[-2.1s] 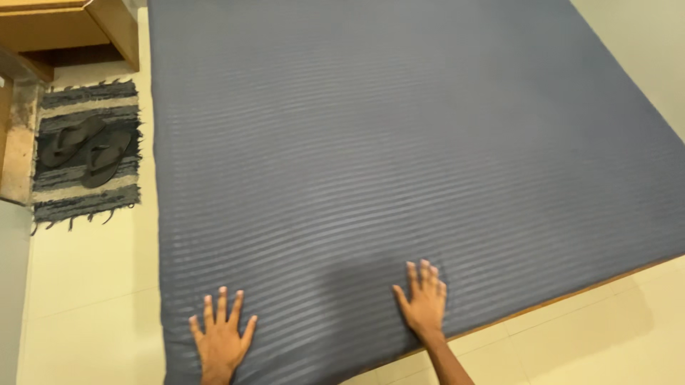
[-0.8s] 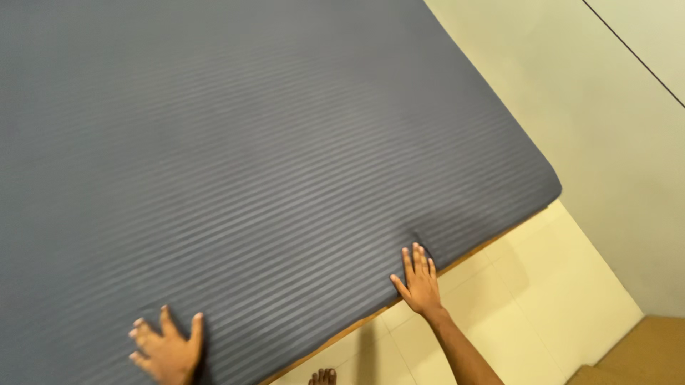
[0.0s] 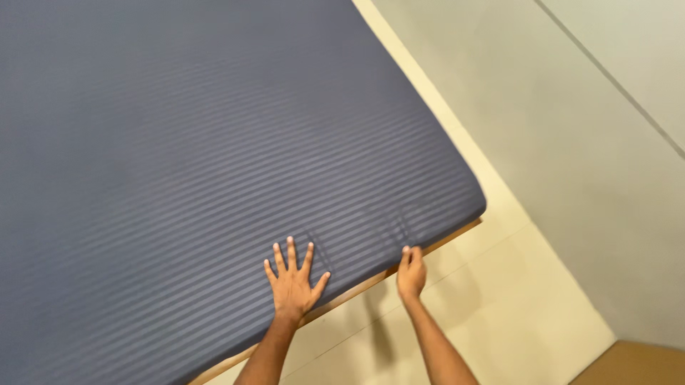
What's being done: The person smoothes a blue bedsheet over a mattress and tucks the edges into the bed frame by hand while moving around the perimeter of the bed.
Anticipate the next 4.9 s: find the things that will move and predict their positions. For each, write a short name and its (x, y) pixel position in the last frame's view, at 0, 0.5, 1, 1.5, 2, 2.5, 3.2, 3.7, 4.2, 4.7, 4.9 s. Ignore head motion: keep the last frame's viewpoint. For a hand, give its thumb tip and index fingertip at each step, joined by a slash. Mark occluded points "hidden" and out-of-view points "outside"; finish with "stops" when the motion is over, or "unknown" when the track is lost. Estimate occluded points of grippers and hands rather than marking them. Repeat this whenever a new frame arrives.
blue striped bedsheet: (203, 150) (230, 159) (215, 163) (208, 173) (176, 149) (28, 207) outside stops
left hand: (327, 270)/(307, 240) (361, 251)/(346, 222) (362, 255)/(348, 227) (354, 262)/(341, 232) (299, 286)/(288, 257) (289, 320)/(270, 300) (312, 269)/(289, 278) (246, 156)/(225, 165) (229, 84)/(207, 92) (198, 43)/(180, 54) (178, 21)/(161, 34)
right hand: (408, 247)/(409, 256) (449, 225)/(446, 226) (446, 207)/(456, 187) (464, 197)/(466, 201) (377, 253)/(379, 221) (356, 280)/(351, 246) (380, 184)/(370, 158) (312, 117)/(299, 95) (285, 46)/(281, 27) outside outside

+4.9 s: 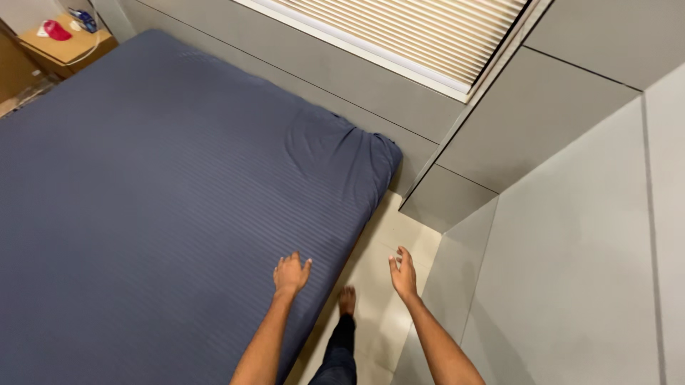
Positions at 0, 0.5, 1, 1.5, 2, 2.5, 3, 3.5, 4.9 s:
blue striped bedsheet: (161, 214) (161, 214) (240, 168) (241, 166) (247, 171) (244, 172) (236, 168) (233, 169) (236, 160)
left hand: (310, 261)/(296, 253) (324, 226)/(311, 216) (334, 199)/(326, 182) (336, 203)/(329, 180) stops
right hand: (389, 255)/(400, 244) (385, 216)/(386, 212) (370, 180)/(373, 181) (362, 198)/(366, 190) (374, 202)/(374, 204) (377, 197)/(370, 205) (370, 204)/(364, 215) (341, 187)/(357, 177) (354, 189)/(358, 189)

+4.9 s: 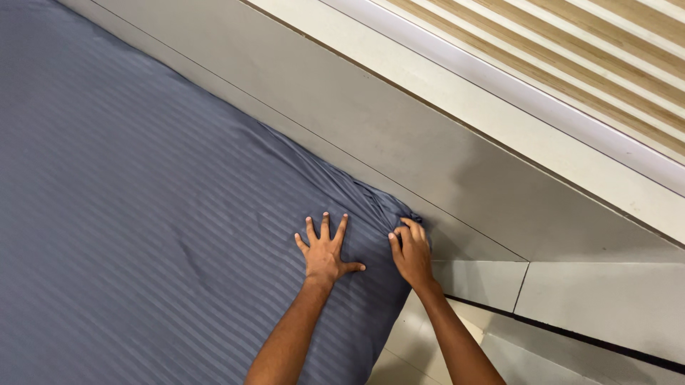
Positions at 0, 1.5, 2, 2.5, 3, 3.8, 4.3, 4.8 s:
blue striped bedsheet: (171, 219) (150, 224) (105, 235) (79, 221) (63, 223) (37, 247) (23, 317) outside
left hand: (364, 274)/(345, 215) (338, 248)/(313, 199) (310, 241)/(282, 202) (311, 237)/(283, 199) (312, 240)/(283, 204) (325, 251)/(299, 217) (317, 261)/(291, 222) outside
right hand: (389, 235)/(397, 231) (364, 204)/(385, 196) (304, 186)/(333, 167) (307, 191)/(313, 167) (271, 184)/(287, 143) (272, 199)/(277, 166) (301, 198)/(295, 172) (265, 275)/(271, 242)

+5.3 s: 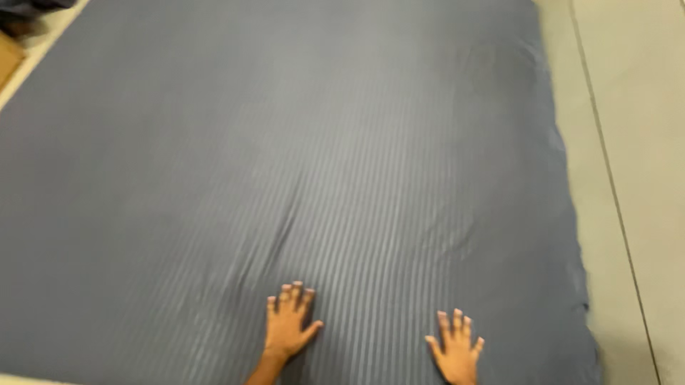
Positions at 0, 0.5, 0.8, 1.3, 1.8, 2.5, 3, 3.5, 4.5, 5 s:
blue striped bedsheet: (294, 187) (361, 170) (369, 159) (339, 139) (337, 122) (419, 186) (414, 224) (387, 199) (355, 193) (352, 192)
left hand: (318, 323)/(307, 290) (315, 291)/(315, 260) (315, 261)/(307, 236) (343, 257)/(340, 231) (336, 231)/(335, 226) (308, 169)/(318, 150) (309, 171)/(324, 156) (254, 181)/(258, 160) (185, 249)/(176, 229) (200, 247)/(196, 228)
right hand: (434, 334)/(453, 311) (520, 359)/(561, 360) (554, 349)/(597, 363) (491, 282)/(527, 274) (440, 267)/(464, 263) (408, 322)/(435, 349) (354, 273)/(382, 289) (338, 205)/(360, 194) (374, 271)/(401, 257) (317, 227)/(330, 214)

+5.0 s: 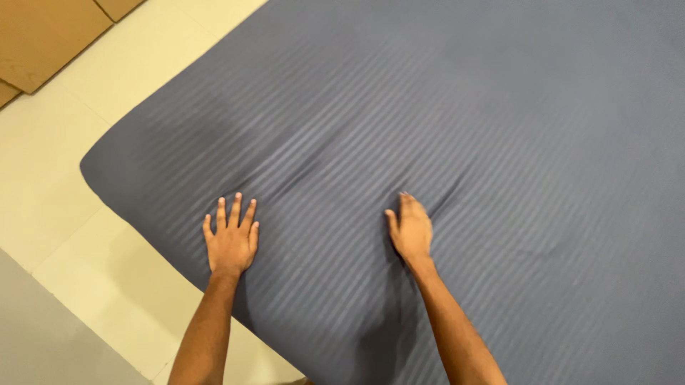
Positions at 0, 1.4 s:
blue striped bedsheet: (439, 176) (432, 228)
left hand: (256, 224)/(252, 201) outside
right hand: (388, 212)/(404, 197) (390, 321)/(401, 316)

